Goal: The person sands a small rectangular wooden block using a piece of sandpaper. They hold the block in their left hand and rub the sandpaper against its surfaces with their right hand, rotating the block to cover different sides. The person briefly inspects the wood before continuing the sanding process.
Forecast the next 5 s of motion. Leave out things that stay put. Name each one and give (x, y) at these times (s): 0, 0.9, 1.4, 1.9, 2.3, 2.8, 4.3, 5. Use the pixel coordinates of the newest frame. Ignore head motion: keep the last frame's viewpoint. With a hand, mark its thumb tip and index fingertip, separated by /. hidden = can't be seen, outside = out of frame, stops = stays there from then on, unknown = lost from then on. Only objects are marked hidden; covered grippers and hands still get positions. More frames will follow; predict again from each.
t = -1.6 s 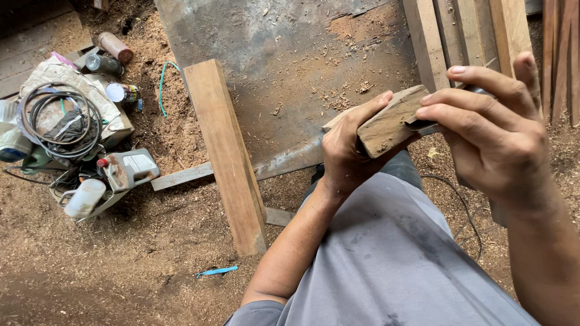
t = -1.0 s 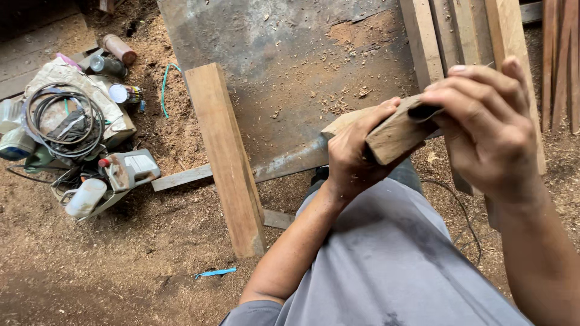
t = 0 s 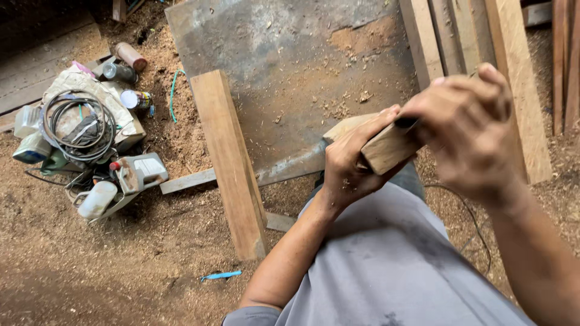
tapered wooden block: (384, 145) (372, 143) (383, 135) (368, 146) (373, 148) (378, 110) (399, 132) (401, 125)
dark piece of sandpaper: (408, 121) (393, 133) (380, 177) (392, 174) (402, 135) (398, 113) (397, 114) (397, 103)
left hand: (409, 156)/(390, 114) (400, 149)/(384, 111) (395, 146)/(385, 114) (388, 161)/(376, 127) (385, 159)/(381, 116) (397, 121)/(370, 93) (405, 154)/(377, 137) (412, 143)/(381, 127)
right hand: (403, 131)/(389, 120) (376, 148)/(383, 119) (369, 178)/(363, 151) (364, 176)/(356, 145) (401, 146)/(395, 108) (414, 107)/(383, 87) (389, 122)/(386, 110) (393, 108)/(385, 102)

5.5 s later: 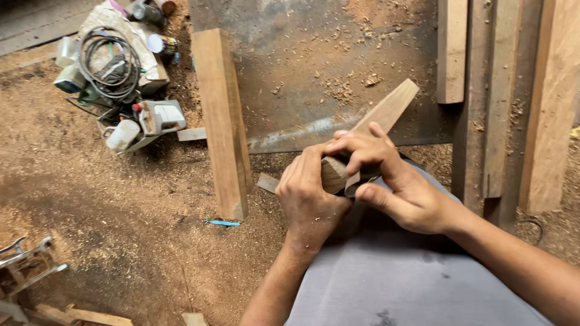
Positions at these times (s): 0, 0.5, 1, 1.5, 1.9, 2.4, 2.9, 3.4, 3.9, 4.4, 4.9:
tapered wooden block: (367, 131) (353, 155) (371, 129) (378, 133) (379, 128) (369, 156) (366, 147) stops
dark piece of sandpaper: (361, 179) (369, 130) (355, 188) (358, 178) (359, 174) (369, 148) (382, 130) (383, 127) (375, 142) (390, 122) (393, 119)
left hand: (365, 170)/(333, 148) (364, 172)/(332, 151) (365, 170)/(330, 152) (359, 171)/(340, 152) (363, 171)/(337, 148) (377, 181)/(351, 158) (366, 177)/(337, 148) stops
right hand: (365, 187)/(359, 167) (355, 139)/(351, 124) (360, 192)/(348, 172) (362, 187)/(352, 164) (361, 179)/(350, 160) (361, 146)/(355, 136) (374, 125)/(367, 121) (377, 119)/(379, 117) (377, 132)/(379, 136) (386, 113)/(388, 119) (391, 107)/(395, 112)

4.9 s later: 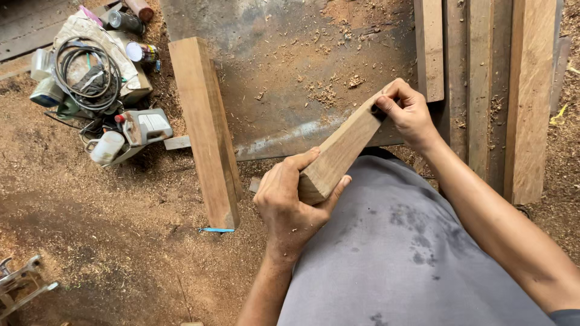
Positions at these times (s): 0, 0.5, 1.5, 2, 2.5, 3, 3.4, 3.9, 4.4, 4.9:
tapered wooden block: (344, 147) (340, 147) (332, 151) (333, 154) (337, 155) (336, 150) (334, 151) (326, 152) (327, 154) (335, 149)
dark piece of sandpaper: (378, 111) (376, 115) (350, 137) (352, 137) (356, 132) (361, 110) (362, 105) (342, 141) (349, 148) (363, 106)
left hand: (347, 179)/(314, 154) (341, 182)/(309, 156) (333, 180)/(301, 159) (342, 183)/(308, 159) (348, 184)/(312, 158) (345, 177)/(308, 153) stops
right hand: (374, 99)/(379, 104) (373, 107)/(378, 113) (351, 130)/(357, 131) (350, 133)/(348, 127) (359, 125)/(346, 116) (372, 104)/(348, 101) (372, 96)/(348, 96) (367, 139)/(329, 129) (371, 141)/(333, 130) (373, 92)/(344, 84)

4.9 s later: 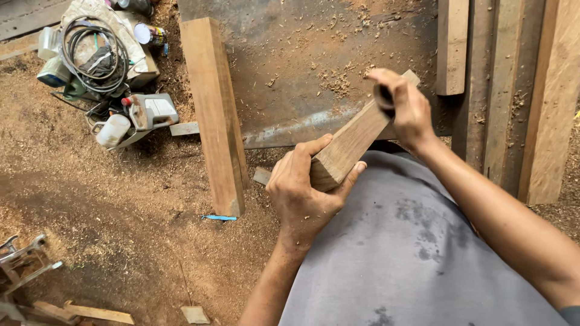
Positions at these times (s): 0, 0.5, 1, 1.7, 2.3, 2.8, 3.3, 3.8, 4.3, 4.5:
tapered wooden block: (355, 139) (355, 143) (353, 142) (344, 153) (346, 154) (358, 144) (358, 144) (350, 139) (337, 142) (350, 131)
dark piece of sandpaper: (384, 98) (387, 100) (380, 106) (350, 144) (362, 156) (378, 117) (376, 113) (371, 115) (341, 136) (383, 107)
left hand: (362, 167)/(326, 141) (368, 170)/(332, 142) (367, 166)/(331, 140) (357, 168)/(328, 145) (359, 167)/(334, 144) (368, 167)/(334, 146) (371, 170)/(337, 143) (362, 162)/(322, 129) (352, 163)/(312, 115) (357, 159)/(321, 117)
right hand: (398, 83)/(364, 75) (409, 84)/(370, 82) (399, 90)/(371, 93) (362, 127)/(332, 115) (389, 150)/(353, 131) (387, 90)/(363, 89) (380, 92)/(355, 95) (386, 104)/(350, 90) (372, 144)/(329, 109) (406, 101)/(362, 89)

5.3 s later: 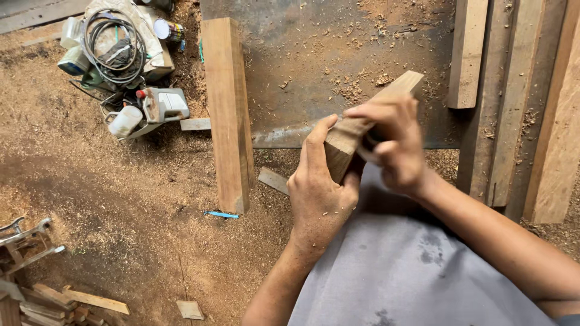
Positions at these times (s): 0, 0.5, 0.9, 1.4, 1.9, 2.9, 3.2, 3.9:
tapered wooden block: (355, 129) (357, 138) (353, 129) (356, 126) (347, 128) (353, 123) (344, 120) (359, 102)
dark piece of sandpaper: (370, 145) (370, 131) (367, 123) (375, 135) (363, 117) (392, 82) (380, 100) (338, 135)
left hand: (352, 168)/(329, 113) (365, 165)/(339, 118) (359, 155)/(327, 115) (362, 155)/(322, 105) (350, 158)/(316, 122) (345, 153)/(309, 116) (343, 148)/(305, 113) (343, 143)/(306, 100)
right hand: (385, 146)/(357, 108) (390, 136)/(357, 103) (371, 129)/(352, 91) (381, 128)/(355, 90) (363, 111)/(345, 78) (396, 74)/(383, 63) (381, 95)/(370, 80) (358, 127)/(319, 99)

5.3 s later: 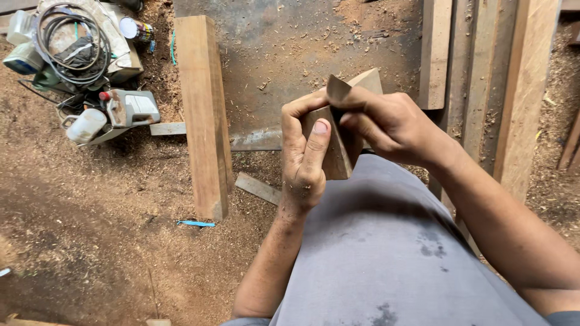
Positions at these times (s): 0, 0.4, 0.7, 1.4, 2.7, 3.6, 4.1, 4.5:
tapered wooden block: (339, 136) (350, 116) (353, 129) (362, 161) (313, 171) (311, 180) (308, 186) (308, 184)
dark piece of sandpaper: (340, 95) (350, 123) (367, 107) (391, 156) (327, 207) (311, 225) hidden hidden
left hand: (321, 123)/(324, 101) (315, 115)/(328, 111) (331, 126)/(342, 121) (348, 140)/(344, 108) (351, 210)/(313, 120) (330, 219)/(327, 145) (331, 228)/(322, 151) (330, 220)/(318, 148)
right hand: (346, 127)/(346, 113) (344, 131)/(346, 140) (359, 116)/(357, 124) (407, 140)/(361, 112) (298, 228)/(305, 182) (281, 247)/(301, 212) (284, 235)/(313, 212) (285, 245)/(317, 218)

